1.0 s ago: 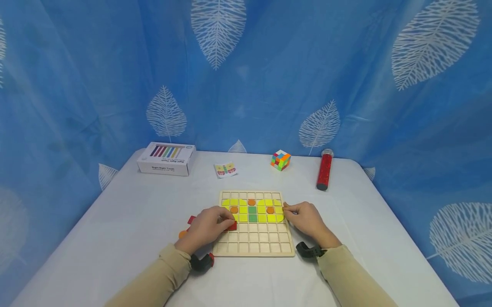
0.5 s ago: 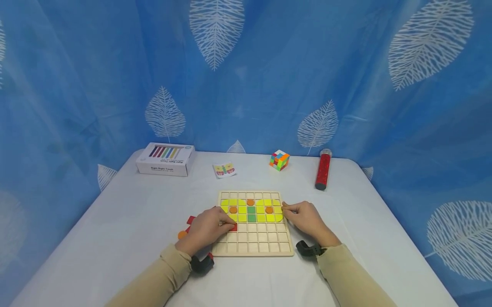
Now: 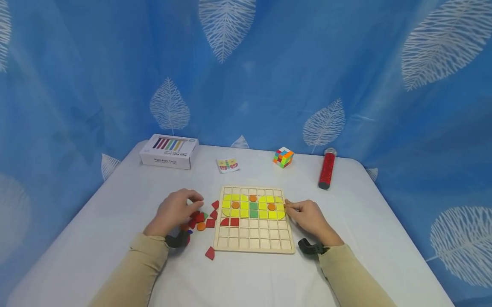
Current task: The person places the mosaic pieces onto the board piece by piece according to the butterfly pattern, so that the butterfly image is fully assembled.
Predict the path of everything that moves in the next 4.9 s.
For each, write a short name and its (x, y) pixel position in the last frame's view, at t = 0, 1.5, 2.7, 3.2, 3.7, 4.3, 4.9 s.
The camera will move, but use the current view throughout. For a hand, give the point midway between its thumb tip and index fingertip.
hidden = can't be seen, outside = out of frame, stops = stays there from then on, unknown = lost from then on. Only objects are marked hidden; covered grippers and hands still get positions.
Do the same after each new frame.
red square tile: (200, 218) (225, 214) (245, 223) stops
left hand: (206, 208) (223, 212) (246, 224) (205, 194) (205, 217) (204, 220) (198, 208)

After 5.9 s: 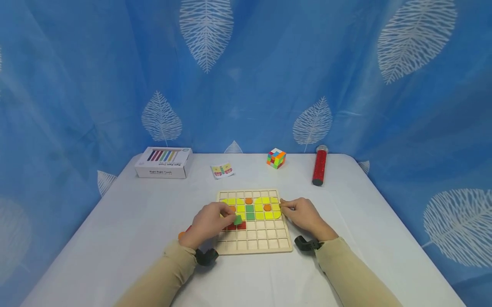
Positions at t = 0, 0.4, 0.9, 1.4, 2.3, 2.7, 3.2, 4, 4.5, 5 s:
green square tile: (238, 220) (252, 224) stops
red square tile: hidden hidden hidden hidden (207, 220) (208, 219) (208, 212) (235, 221) (256, 222) (258, 222)
left hand: (236, 219) (250, 222) (250, 224) (252, 224) (207, 220) (207, 220) (205, 212) (235, 220) (256, 221) (257, 222)

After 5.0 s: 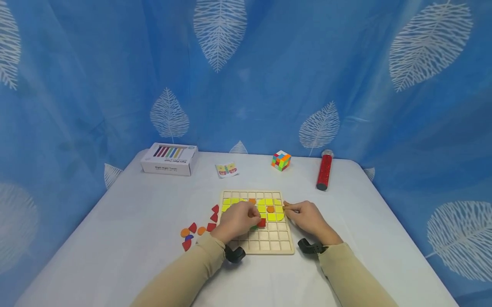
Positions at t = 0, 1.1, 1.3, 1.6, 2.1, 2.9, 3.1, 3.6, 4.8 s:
red square tile: (211, 227) (211, 227) (211, 227) (211, 227) (212, 227) (221, 218) (236, 222) (271, 221) (274, 225)
left hand: (261, 222) (259, 219) (236, 208) (200, 211) (212, 228) (220, 218) (237, 220) (271, 220) (223, 210)

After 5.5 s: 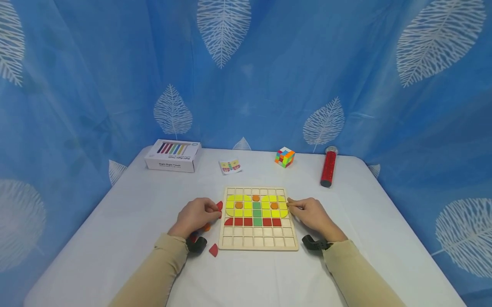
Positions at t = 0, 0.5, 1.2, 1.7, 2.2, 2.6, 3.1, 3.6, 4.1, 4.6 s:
red quarter-circle tile: (218, 214) (217, 212) (217, 208) (246, 211) (287, 221) stops
left hand: (220, 215) (220, 217) (220, 215) (248, 209) (288, 219) (289, 222) (286, 222) (221, 200) (222, 207) (216, 212)

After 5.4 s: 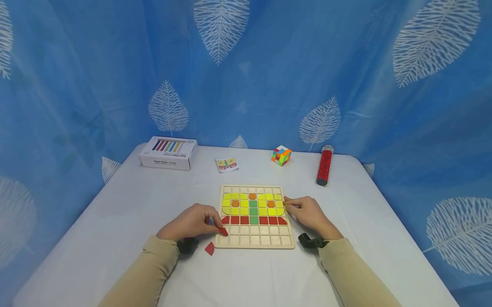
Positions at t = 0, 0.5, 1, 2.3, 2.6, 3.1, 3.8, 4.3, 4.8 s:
orange round tile: hidden hidden hidden (221, 223) (233, 225) (235, 229) stops
red quarter-circle tile: hidden hidden hidden hidden hidden hidden (193, 224) (202, 218) (243, 227)
left hand: (222, 233) (224, 233) (225, 231) (222, 224) (235, 225) (237, 230) (195, 219) (204, 224) (241, 231)

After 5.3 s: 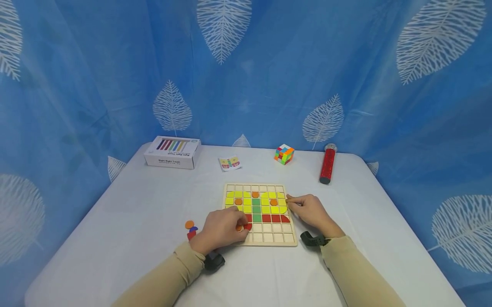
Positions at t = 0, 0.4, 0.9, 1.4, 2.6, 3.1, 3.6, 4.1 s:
small blue tile: (193, 229) (193, 229) (193, 229) (193, 229) (192, 227) (244, 226) (260, 227) (261, 227)
left hand: (247, 231) (252, 231) (251, 229) (195, 220) (193, 231) (243, 229) (259, 229) (260, 230)

